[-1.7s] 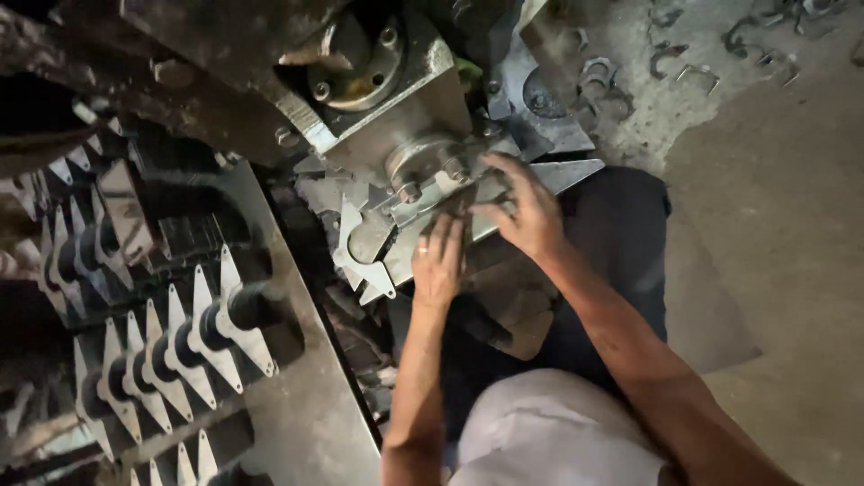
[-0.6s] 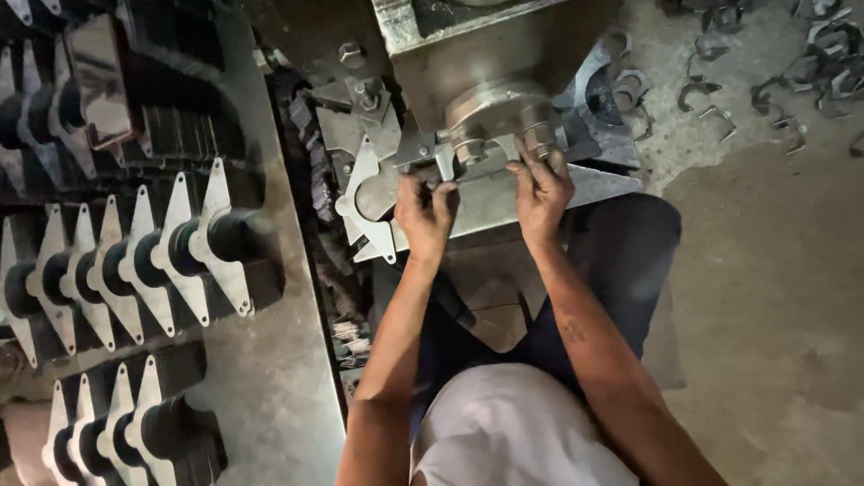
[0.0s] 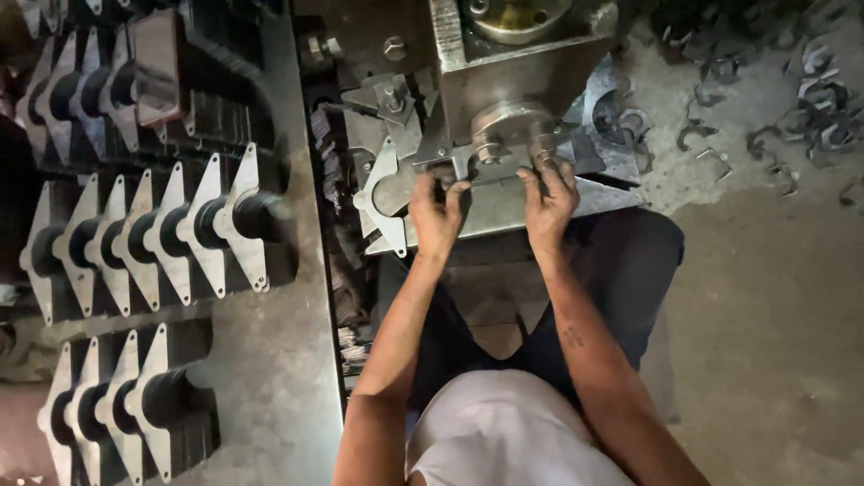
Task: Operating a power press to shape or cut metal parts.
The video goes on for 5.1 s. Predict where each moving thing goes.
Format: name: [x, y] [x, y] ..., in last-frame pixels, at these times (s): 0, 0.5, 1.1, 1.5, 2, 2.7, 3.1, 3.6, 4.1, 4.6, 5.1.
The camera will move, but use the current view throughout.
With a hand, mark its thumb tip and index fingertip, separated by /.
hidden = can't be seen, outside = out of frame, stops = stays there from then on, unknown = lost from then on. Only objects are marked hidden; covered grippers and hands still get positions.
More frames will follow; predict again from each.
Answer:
arched metal bracket plate: [491, 151] [580, 193] hidden hidden hidden hidden hidden hidden hidden hidden hidden
arched metal bracket plate: [367, 198] [361, 171] [438, 178] [444, 167] [459, 160] [495, 131] [495, 131] [504, 153] [504, 149] [482, 137] [473, 136]
left hand: [459, 182]/[442, 178] [343, 174]/[346, 181] [440, 178]/[440, 196] [437, 194]/[432, 204] [452, 205]/[444, 181] [459, 192]/[459, 190] [470, 190]/[470, 189] [495, 208]/[487, 191] [462, 167]/[467, 145] [437, 174]/[430, 170] [441, 172]/[429, 170]
right hand: [522, 171]/[533, 160] [624, 151]/[609, 163] [470, 209]/[462, 229] [474, 194]/[468, 213] [522, 183]/[472, 199] [483, 188]/[474, 185] [483, 184]/[476, 172] [490, 185]/[520, 132] [510, 187]/[530, 158] [516, 165]/[512, 139] [521, 164]/[514, 143]

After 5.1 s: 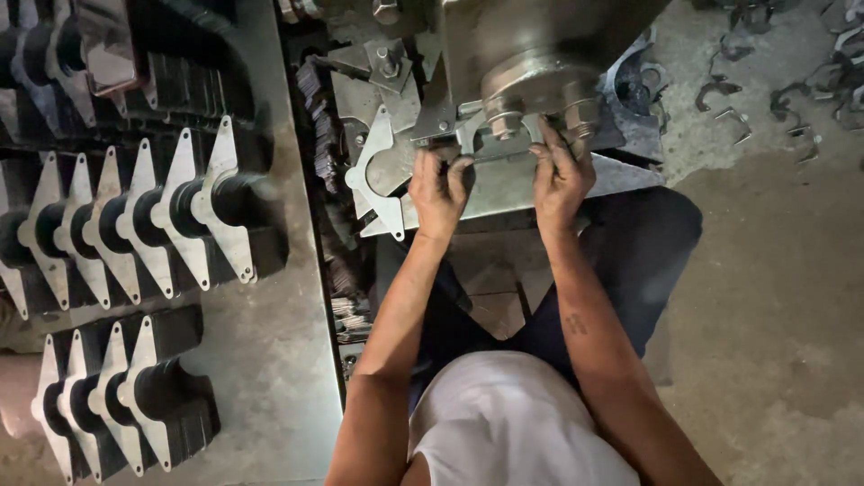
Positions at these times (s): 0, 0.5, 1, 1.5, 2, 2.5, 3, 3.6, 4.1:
arched metal bracket plate: [497, 117] [543, 129] [592, 177] hidden hidden hidden hidden hidden hidden
arched metal bracket plate: [360, 177] [368, 146] [373, 143] [417, 156] [423, 163] [453, 160] [479, 130] [471, 145] [471, 133]
left hand: [464, 158]/[452, 156] [402, 163]/[380, 142] [378, 160]/[366, 155] [404, 173]/[405, 191] [420, 214]/[409, 208] [420, 181]/[422, 161] [441, 194]/[444, 183] [458, 200]/[463, 182] [457, 170]/[440, 138]
right hand: [548, 147]/[541, 124] [539, 148]/[556, 131] [644, 173]/[620, 165] [444, 199]/[444, 217] [445, 193]/[440, 208] [480, 174]/[466, 164] [489, 178]/[473, 171] [485, 177]/[509, 141] [497, 176]/[516, 150]

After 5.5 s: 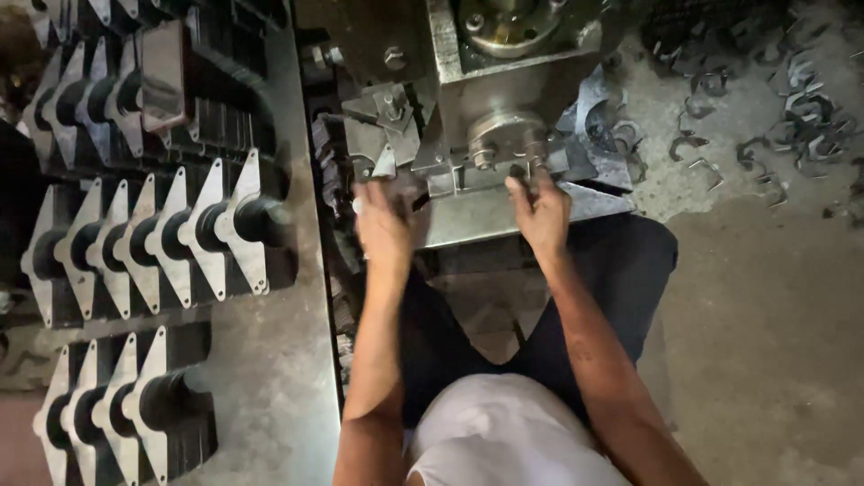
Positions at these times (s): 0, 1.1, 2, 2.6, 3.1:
arched metal bracket plate: [373, 192] [455, 184] [476, 189] [502, 150] [496, 157]
left hand: [401, 198]/[384, 188] [451, 199]/[448, 218] [459, 207]/[455, 182] [461, 201]/[461, 198] [466, 203]/[459, 199]
right hand: [512, 178]/[528, 164] [483, 207]/[476, 225] [508, 188]/[494, 186] [505, 191]/[487, 187] [510, 179]/[540, 135]

